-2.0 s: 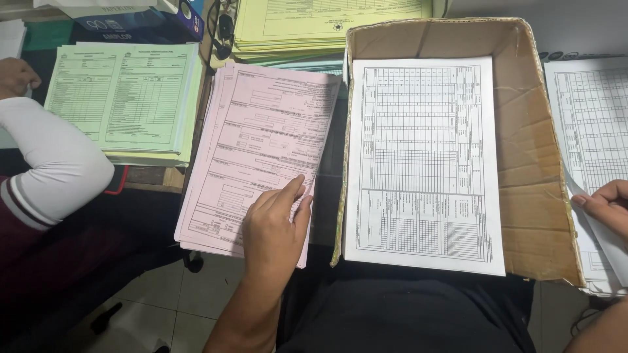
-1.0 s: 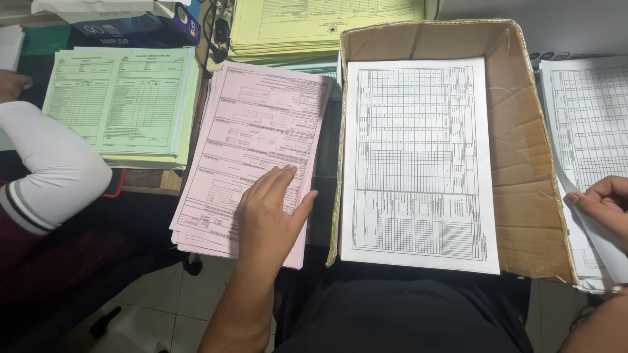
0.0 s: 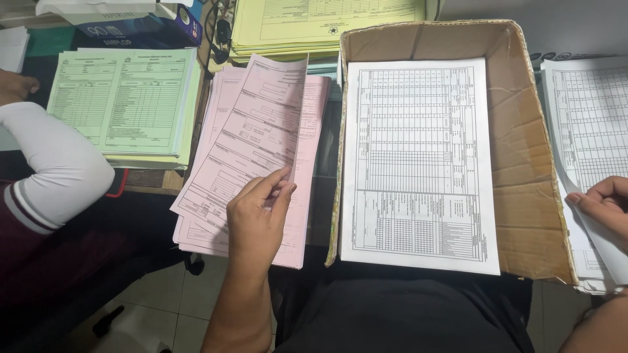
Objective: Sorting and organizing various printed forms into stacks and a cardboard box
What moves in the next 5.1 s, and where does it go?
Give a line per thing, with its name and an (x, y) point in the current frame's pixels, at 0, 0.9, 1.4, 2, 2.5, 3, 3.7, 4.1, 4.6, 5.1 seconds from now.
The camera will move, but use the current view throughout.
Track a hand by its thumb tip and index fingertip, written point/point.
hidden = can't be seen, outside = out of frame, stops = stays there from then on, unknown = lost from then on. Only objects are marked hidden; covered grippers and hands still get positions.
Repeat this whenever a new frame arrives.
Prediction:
pink printed form with boxed sections: (250, 145) (282, 133) (408, 205) (428, 181) (426, 176) (425, 160) (432, 93) (432, 93) (432, 93) hidden
white form with table and checklist: (592, 147) (595, 149) (605, 148) (613, 158) (618, 151) (590, 164) (459, 217) (435, 193) (426, 175) (419, 162)
left hand: (291, 186)/(288, 169) (275, 177)/(276, 169) (376, 215)/(373, 227) (353, 191)/(376, 177) (430, 272)/(440, 267) (417, 251)/(422, 257) (408, 216)/(426, 244) (393, 231)/(416, 236) (364, 345)/(417, 338) (284, 328)/(329, 309)
right hand: (568, 196)/(589, 211) (571, 194)/(591, 213) (572, 194)/(590, 214) (580, 196)/(584, 213) (608, 182)/(619, 210) (607, 246)/(595, 263) (485, 343)/(433, 283) (478, 278)/(447, 247) (426, 276)/(408, 234) (409, 272)/(398, 230)

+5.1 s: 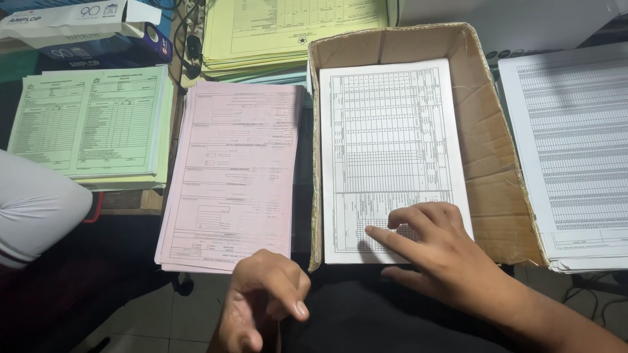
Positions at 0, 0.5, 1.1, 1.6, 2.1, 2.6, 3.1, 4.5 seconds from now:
white sheet with grey striped grid: (574, 155) (574, 155) (574, 155) (621, 127) (614, 124) (555, 129) (548, 128) (548, 128)
left hand: (257, 338)/(305, 314) (316, 258)/(304, 188) (333, 257)/(324, 187) (331, 256)/(324, 187) (334, 251)/(324, 187) (284, 205)/(279, 185) (286, 199)/(272, 181) (269, 198)/(265, 185)
right hand: (388, 271)/(373, 230) (574, 193)/(534, 138) (529, 164)/(550, 128) (533, 161)/(546, 142) (558, 153)/(557, 157) (542, 158)/(552, 166) stops

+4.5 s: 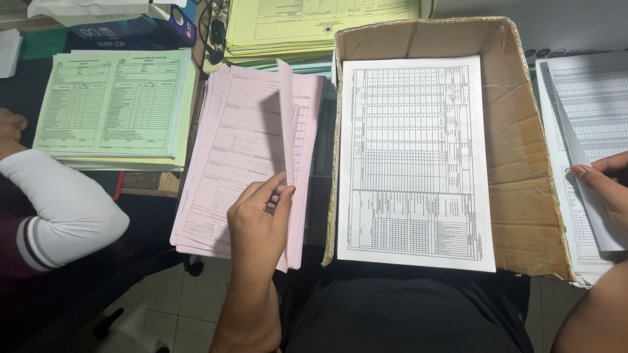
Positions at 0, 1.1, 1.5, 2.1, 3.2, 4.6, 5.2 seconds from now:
pink form with faded print: (263, 160) (244, 148) (245, 147) (248, 125) (434, 162) (398, 174) (421, 250)
white sheet with grey striped grid: (595, 135) (592, 136) (593, 136) (604, 136) outside (505, 159) (458, 161)
left hand: (289, 189)/(286, 176) (284, 191)/(287, 177) (286, 190)/(295, 174) (295, 187)/(276, 188) (365, 163)/(374, 173) (443, 271)/(439, 235) (420, 247)/(384, 179)
right hand: (576, 166)/(587, 176) (576, 166)/(587, 174) (575, 166)/(589, 173) (573, 164)/(588, 172) (583, 163)/(595, 174) (489, 246)/(488, 239) (430, 295)/(408, 242)

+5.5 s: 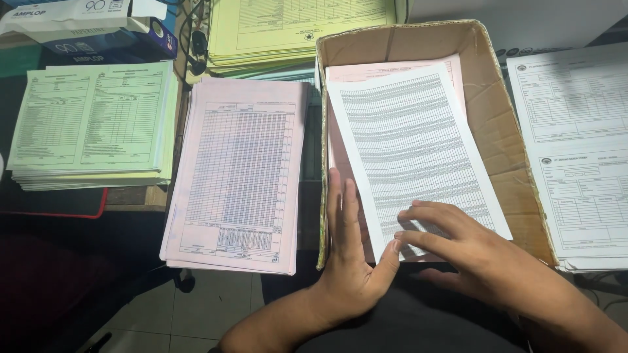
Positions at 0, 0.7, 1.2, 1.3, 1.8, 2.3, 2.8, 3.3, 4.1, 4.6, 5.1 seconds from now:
white sheet with grey striped grid: (414, 162) (411, 158) (402, 150) (403, 150) (399, 150) (399, 150) (399, 150) (398, 151) (404, 149) stops
open cardboard box: (425, 147) (425, 147) (425, 147) (425, 147) (425, 147) (421, 146) (410, 145) (422, 144) (424, 145) (414, 147) (423, 149)
left hand: (397, 241)/(349, 185) (379, 228)/(384, 204) (407, 282)/(382, 244) (396, 298)/(370, 269) (316, 261)/(300, 189) (310, 276)/(300, 189) (349, 277)/(322, 190) (346, 253)/(314, 189) (342, 265)/(321, 192) (359, 292)/(335, 192) (294, 207)/(288, 186)
right hand: (420, 275)/(400, 237) (402, 249)/(408, 237) (407, 244)/(398, 238) (410, 255)/(393, 241) (623, 192)/(596, 143) (591, 202)/(532, 146) (528, 223)/(497, 151) (405, 260)/(410, 251) (436, 249)/(435, 234) (604, 200)/(533, 141) (544, 174)/(575, 122)

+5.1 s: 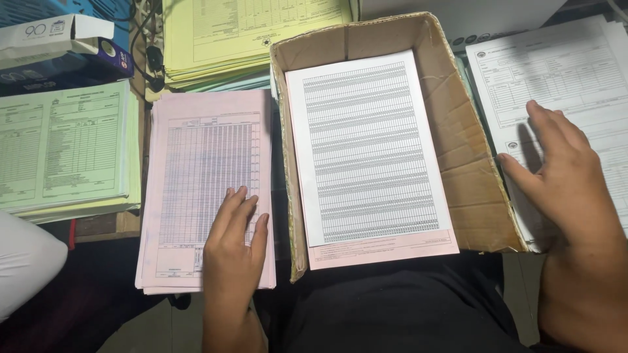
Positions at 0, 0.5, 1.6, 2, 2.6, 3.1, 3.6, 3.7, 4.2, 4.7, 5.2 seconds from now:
pink form with dense blue table: (206, 186) (206, 186) (206, 193) (201, 191) (199, 183) (270, 154) (396, 185) (384, 182) (376, 190) (371, 163) (372, 157)
white form with two logo tables: (554, 113) (554, 113) (525, 116) (522, 118) (527, 121) (546, 126) stops
left hand: (263, 219)/(255, 198) (271, 219)/(260, 198) (257, 215)/(255, 205) (250, 217)/(248, 207) (235, 210)/(227, 197) (319, 238)/(326, 240) (323, 221)/(335, 215) (312, 208)/(324, 202) (284, 207)/(303, 205) (373, 275)/(393, 254) (389, 259)/(400, 232)
right hand: (507, 158)/(530, 104) (502, 158)/(527, 111) (514, 155)/(514, 138) (509, 155)/(507, 139) (509, 157)/(507, 139) (502, 158)/(503, 141) (501, 165)/(506, 146) (500, 166)/(506, 146) (502, 170)/(505, 146) (506, 182)/(501, 150) (557, 206)/(557, 168)

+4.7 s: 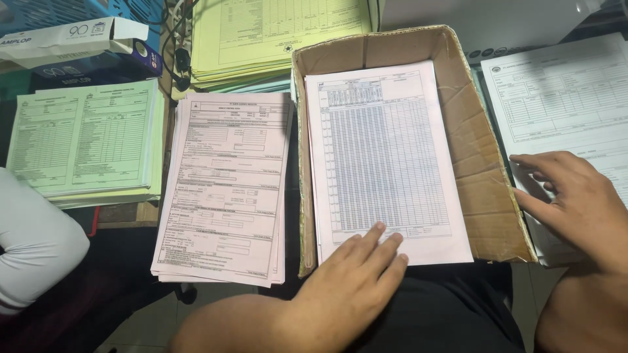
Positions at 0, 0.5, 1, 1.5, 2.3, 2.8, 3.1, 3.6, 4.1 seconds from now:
white form with two logo tables: (561, 135) (561, 135) (561, 135) (595, 144) (592, 141) (568, 182) (449, 165) (413, 190) (404, 175)
left hand: (381, 273)/(402, 253) (398, 259)/(410, 233) (399, 261)/(414, 232) (400, 261)/(412, 233) (401, 262)/(413, 232) (421, 284)/(415, 226) (378, 268)/(407, 234) (380, 235)/(344, 274) (354, 258)/(356, 278)
right hand: (518, 192)/(515, 160) (569, 219)/(571, 181) (550, 263)/(544, 203) (548, 262)/(534, 228) (607, 209)/(602, 202) (606, 305)/(586, 251) (444, 335)/(418, 302) (440, 328)/(423, 262) (470, 248)/(451, 236)

